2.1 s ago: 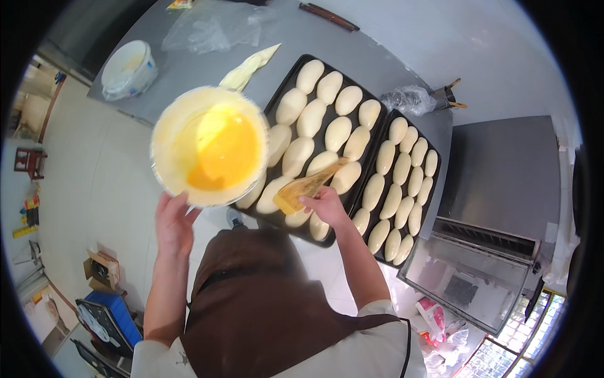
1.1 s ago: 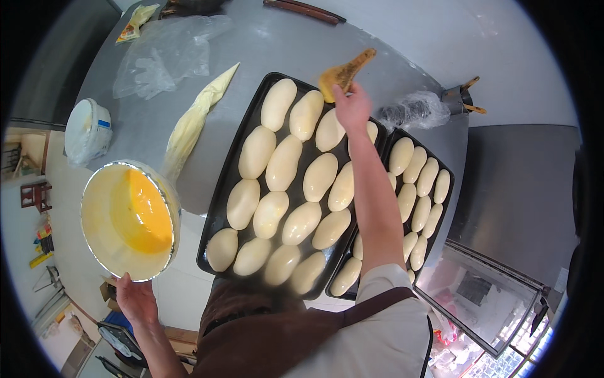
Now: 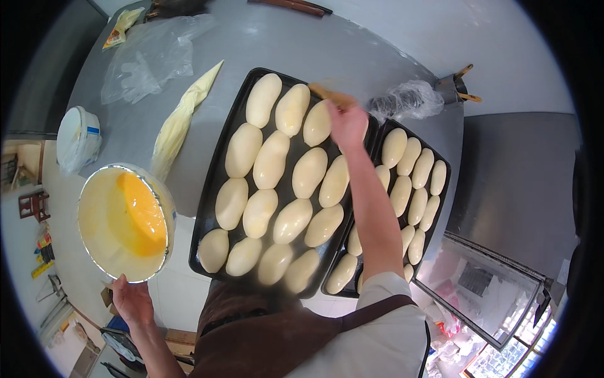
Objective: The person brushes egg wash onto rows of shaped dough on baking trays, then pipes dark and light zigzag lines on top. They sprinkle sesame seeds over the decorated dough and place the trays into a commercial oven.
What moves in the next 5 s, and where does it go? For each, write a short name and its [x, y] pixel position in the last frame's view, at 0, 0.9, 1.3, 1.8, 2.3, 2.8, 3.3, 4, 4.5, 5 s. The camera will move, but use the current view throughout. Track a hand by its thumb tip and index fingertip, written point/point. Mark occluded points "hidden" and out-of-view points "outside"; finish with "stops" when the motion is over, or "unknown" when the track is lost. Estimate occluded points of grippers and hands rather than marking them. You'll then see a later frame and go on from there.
white tub of egg wash: [126, 223] [116, 245] [113, 251] [117, 253] [124, 249] [118, 268] [113, 295] [125, 312] [127, 337] [144, 322]
wooden pastry brush: [332, 95] [309, 60] [221, 165] [289, 115] [314, 128] [267, 190] [255, 155] [231, 206] [193, 271] [274, 247]
left hand: [119, 277]/[120, 262] [124, 292]/[122, 278] [122, 295]/[121, 281] [122, 296]/[120, 280] [123, 295]/[122, 279] [121, 303]/[121, 290] [123, 321]/[121, 308] [140, 316]/[139, 307] [150, 310]/[145, 308] [148, 312]/[146, 310]
right hand: [329, 106]/[334, 100] [294, 77]/[299, 77] [231, 177]/[238, 172] [283, 134]/[290, 140] [306, 140]/[310, 148] [266, 210]/[275, 211] [250, 178]/[262, 177] [211, 234]/[214, 224] [186, 291]/[190, 283] [263, 253]/[265, 250]

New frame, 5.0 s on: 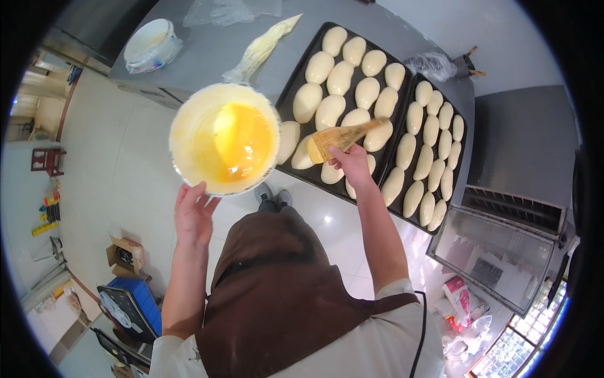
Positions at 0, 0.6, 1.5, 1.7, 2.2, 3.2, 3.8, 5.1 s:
white tub of egg wash: [226, 140] [173, 179] [165, 207] [166, 196] [153, 138] [216, 26] stops
wooden pastry brush: [343, 138] [350, 122] [306, 107] [295, 149] [192, 115] [210, 17] stops
left hand: [200, 183]/[196, 184] [157, 226]/[157, 215] [159, 251]/[157, 242] [156, 238]/[156, 230] [153, 175]/[149, 180] [213, 52]/[208, 57] [127, 138]/[129, 144] [188, 327]/[192, 324]
right hand: [331, 147]/[330, 148] [335, 136]/[339, 136] [298, 125]/[307, 131] [299, 157]/[301, 149] [189, 136]/[202, 132] [251, 86]/[255, 70] [130, 128]/[132, 126] [121, 348]/[117, 346]

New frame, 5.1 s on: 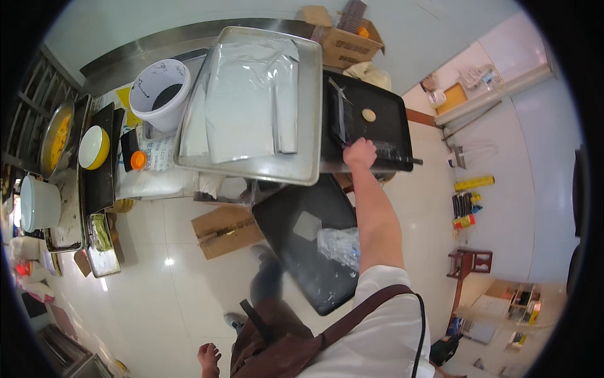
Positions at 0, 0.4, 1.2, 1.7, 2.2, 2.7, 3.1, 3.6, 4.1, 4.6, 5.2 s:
dark purple piping bag: [342, 115] [350, 103] outside hidden hidden hidden hidden hidden hidden hidden hidden
left hand: [211, 344]/[210, 344] [226, 323]/[225, 322] unknown
right hand: [350, 147]/[359, 144] [364, 113]/[365, 116] outside outside unknown

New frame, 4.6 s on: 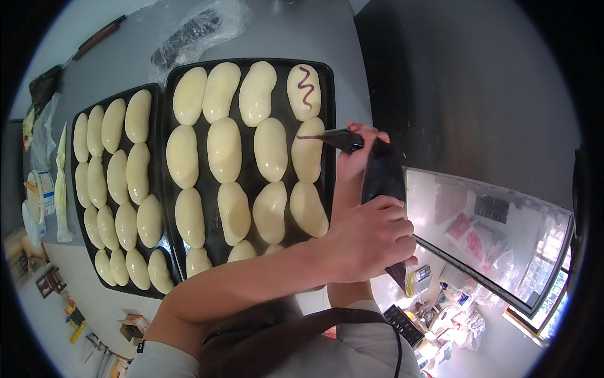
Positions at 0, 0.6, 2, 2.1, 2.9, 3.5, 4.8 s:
dark purple piping bag: [383, 177] [372, 243] [359, 326] [366, 319] [321, 102] [323, 184] [312, 314]
left hand: [408, 265]/[395, 253] [385, 330]/[373, 319] outside/[344, 377] outside/[350, 373] [344, 183]/[336, 173] [356, 286]/[337, 276] outside/[298, 377]
right hand: [357, 133]/[367, 135] [346, 191]/[355, 201] [357, 281]/[356, 281] [371, 275]/[366, 274] [291, 68]/[295, 67] [292, 130]/[299, 131] [303, 252]/[306, 259]

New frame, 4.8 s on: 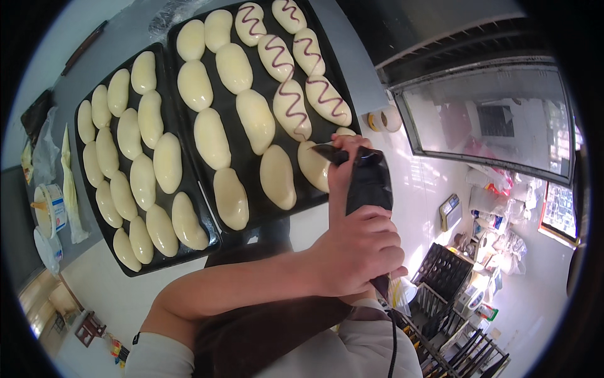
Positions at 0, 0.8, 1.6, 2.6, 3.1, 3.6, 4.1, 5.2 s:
dark purple piping bag: [369, 187] [392, 197] [261, 18] [297, 112] [309, 179] [323, 239] [328, 230] [229, 45]
left hand: [398, 277]/[387, 266] [407, 289]/[400, 277] [289, 40]/[276, 30] [344, 201]/[317, 187] [349, 282]/[330, 270] [345, 339]/[330, 328] [336, 338]/[330, 323] [229, 86]/[222, 74]
right hand: [334, 144]/[340, 149] [390, 158]/[386, 160] [242, 15]/[245, 18] [270, 95]/[272, 93] [286, 136]/[291, 142] [301, 182]/[306, 187] [339, 186]/[325, 195] [225, 32]/[229, 40]

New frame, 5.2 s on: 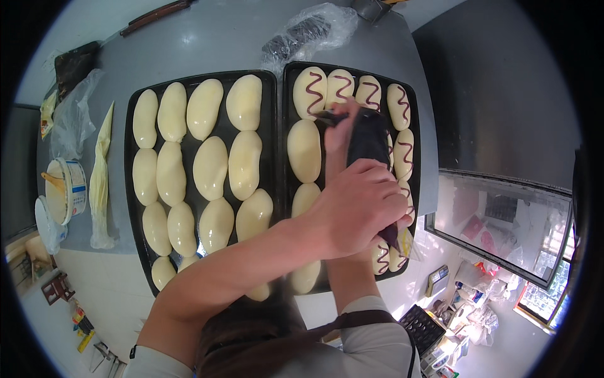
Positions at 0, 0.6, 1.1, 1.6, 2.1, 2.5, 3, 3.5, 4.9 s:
dark purple piping bag: [369, 144] [373, 218] [361, 274] [347, 323] [340, 333] [344, 215] [295, 107] [298, 170] [282, 321]
left hand: [390, 223]/[394, 216] [386, 303]/[373, 297] [361, 354]/[349, 349] outside outside [362, 325]/[346, 317] [321, 189]/[297, 180] [318, 273]/[295, 264] outside
right hand: [344, 101]/[346, 112] [350, 161]/[348, 173] [338, 215]/[339, 223] [340, 265]/[340, 274] [330, 288]/[329, 297] [336, 141]/[330, 159] [274, 74]/[274, 80] [289, 120]/[291, 132] [282, 256]/[283, 267]

